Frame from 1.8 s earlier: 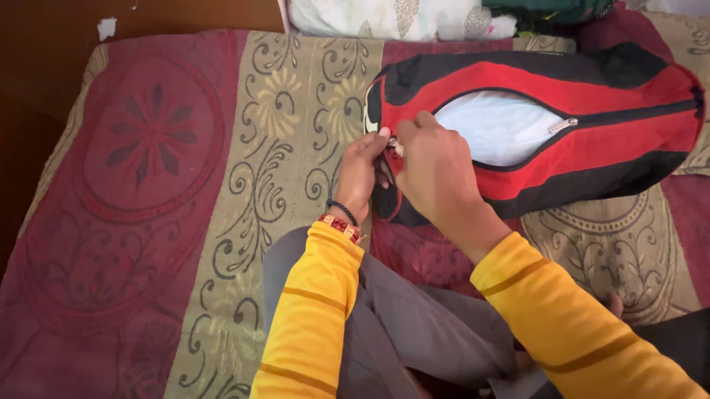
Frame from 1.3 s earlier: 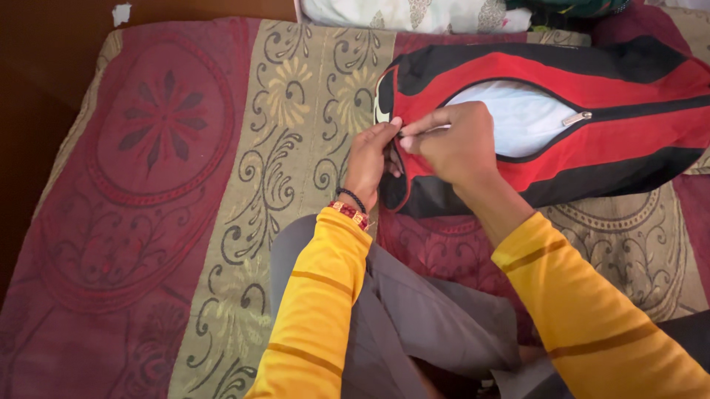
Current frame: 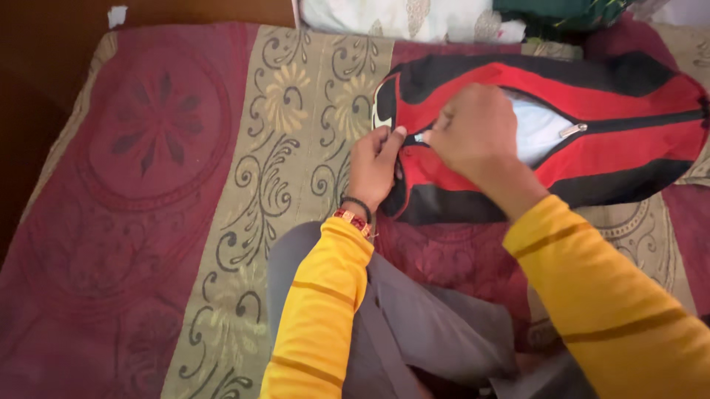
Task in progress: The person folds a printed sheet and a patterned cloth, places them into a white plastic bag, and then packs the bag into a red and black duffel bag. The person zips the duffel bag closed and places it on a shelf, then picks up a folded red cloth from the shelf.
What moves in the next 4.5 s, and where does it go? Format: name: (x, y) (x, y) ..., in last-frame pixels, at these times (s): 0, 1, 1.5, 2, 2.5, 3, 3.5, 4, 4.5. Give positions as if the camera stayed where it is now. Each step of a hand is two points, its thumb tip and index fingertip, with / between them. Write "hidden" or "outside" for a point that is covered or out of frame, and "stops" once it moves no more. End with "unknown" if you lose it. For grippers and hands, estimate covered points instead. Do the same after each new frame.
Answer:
red and black duffel bag: (538, 135) (514, 134) (523, 130) (530, 119) (527, 125) (534, 126) (538, 118) (532, 126) (521, 155)
left hand: (402, 129)/(397, 155) (456, 160)/(457, 136) (453, 139)/(453, 134) (459, 141)/(462, 130) (457, 134)/(450, 128) (448, 137)/(463, 114) (448, 125)/(448, 119) (450, 135)/(447, 121) (440, 152)/(447, 137)
right hand: (428, 133)/(444, 133) (516, 134)/(485, 121) (527, 134)/(465, 126) (493, 146)/(470, 148) (496, 150)/(478, 120) (464, 136)/(468, 127) (473, 127)/(483, 128) (504, 120)/(521, 119) (497, 154)/(509, 153)

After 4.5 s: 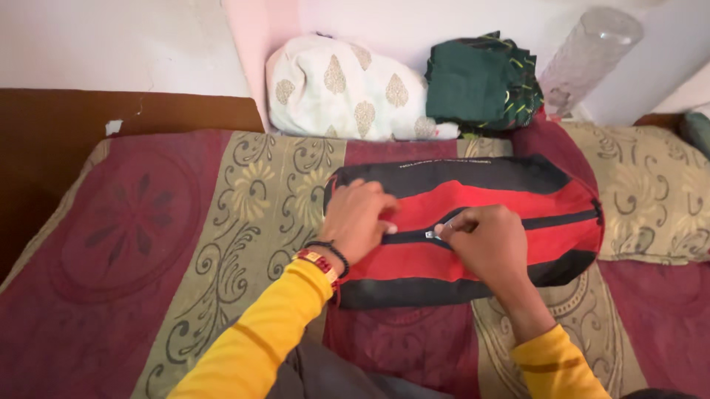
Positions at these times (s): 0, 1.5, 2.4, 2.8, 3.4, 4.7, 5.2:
red and black duffel bag: (461, 229) (449, 208) (475, 197) (470, 200) (463, 204) (467, 223) (460, 218)
left hand: (389, 227)/(395, 213) (414, 190)/(409, 186) (394, 210)/(396, 204) (399, 204)/(396, 206) (390, 216)/(394, 202) (450, 227)/(432, 208) (434, 202)/(433, 200)
right hand: (439, 229)/(451, 227) (431, 221)/(425, 214) (418, 217)/(418, 206) (416, 214)/(423, 214) (446, 202)/(457, 201) (452, 248)/(451, 242) (475, 240)/(428, 221)

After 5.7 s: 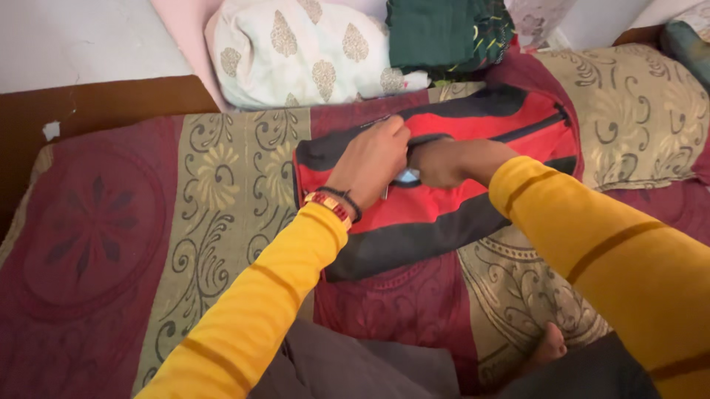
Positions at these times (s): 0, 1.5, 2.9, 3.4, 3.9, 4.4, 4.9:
red and black duffel bag: (435, 177) (417, 172) (357, 176) (355, 183) (348, 185) (344, 184) (342, 180)
left hand: (401, 149)/(402, 146) (441, 152)/(424, 149) (368, 110)/(382, 103) (368, 117)/(384, 103) (370, 121)/(379, 108) (370, 119)/(373, 117) (378, 147)/(379, 114)
right hand: (431, 180)/(423, 178) (459, 154)/(521, 148) (396, 108)/(383, 100) (377, 119)/(388, 119) (381, 127)/(399, 128) (388, 147)/(402, 141) (383, 124)/(397, 129)

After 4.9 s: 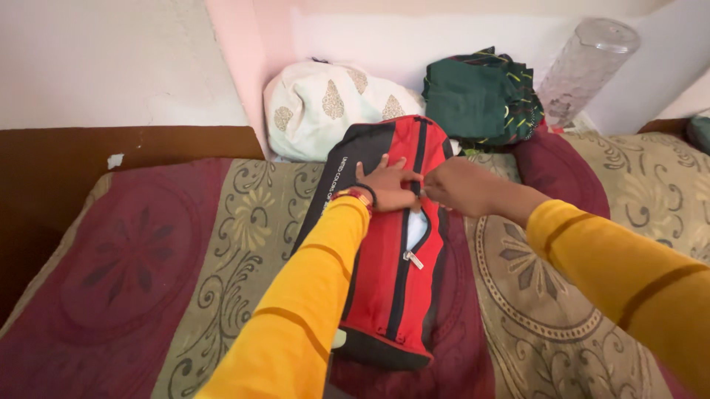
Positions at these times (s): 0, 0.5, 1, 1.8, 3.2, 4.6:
red and black duffel bag: (377, 238) (371, 238) (373, 236) (376, 234) (372, 230) (388, 195)
left hand: (417, 212)/(422, 180) (416, 202)/(423, 178) (416, 203)/(420, 189) (410, 195)/(420, 195) (412, 197)/(421, 175) (414, 223)/(414, 185)
right hand: (427, 192)/(439, 199) (429, 200)/(429, 195) (424, 203)/(411, 191) (426, 209)/(430, 204) (399, 311)/(407, 309) (403, 293)/(419, 294)

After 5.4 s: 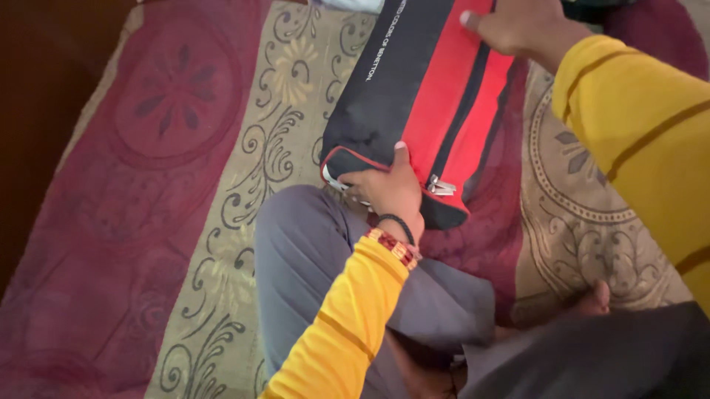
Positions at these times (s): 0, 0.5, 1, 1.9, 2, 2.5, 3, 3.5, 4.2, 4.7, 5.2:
red and black duffel bag: (424, 94) (437, 105) (446, 90) (504, 70) (507, 64) (528, 54) (520, 41) (522, 45) outside hidden hidden
left hand: (400, 145)/(338, 182) (394, 143)/(344, 162) (361, 128)/(334, 131) (488, 3)/outside (492, 10)/outside (471, 67)/(454, 9) (422, 47)/(376, 17) (409, 36)/(372, 23) outside unknown

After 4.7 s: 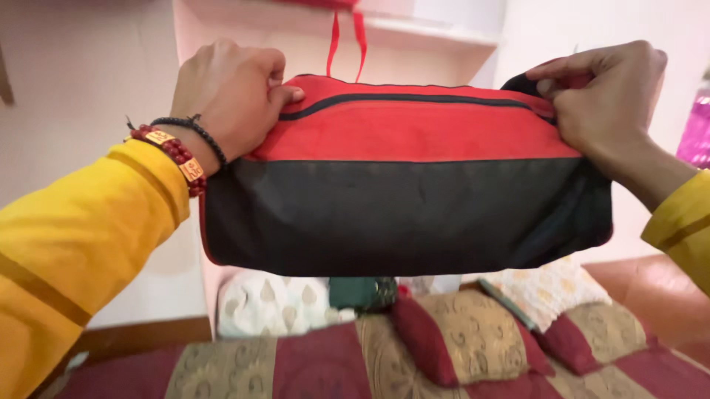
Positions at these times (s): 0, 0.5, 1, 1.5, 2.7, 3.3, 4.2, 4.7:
red and black duffel bag: (407, 175) (448, 120) (447, 125) (461, 89) outside outside outside outside
left hand: (297, 87)/(271, 90) outside (350, 54)/(330, 57) (392, 10)/(384, 8) outside outside outside outside
right hand: (554, 85)/(537, 77) outside (571, 39)/(562, 40) (580, 26)/(578, 25) outside outside (494, 21)/outside (480, 2)/outside

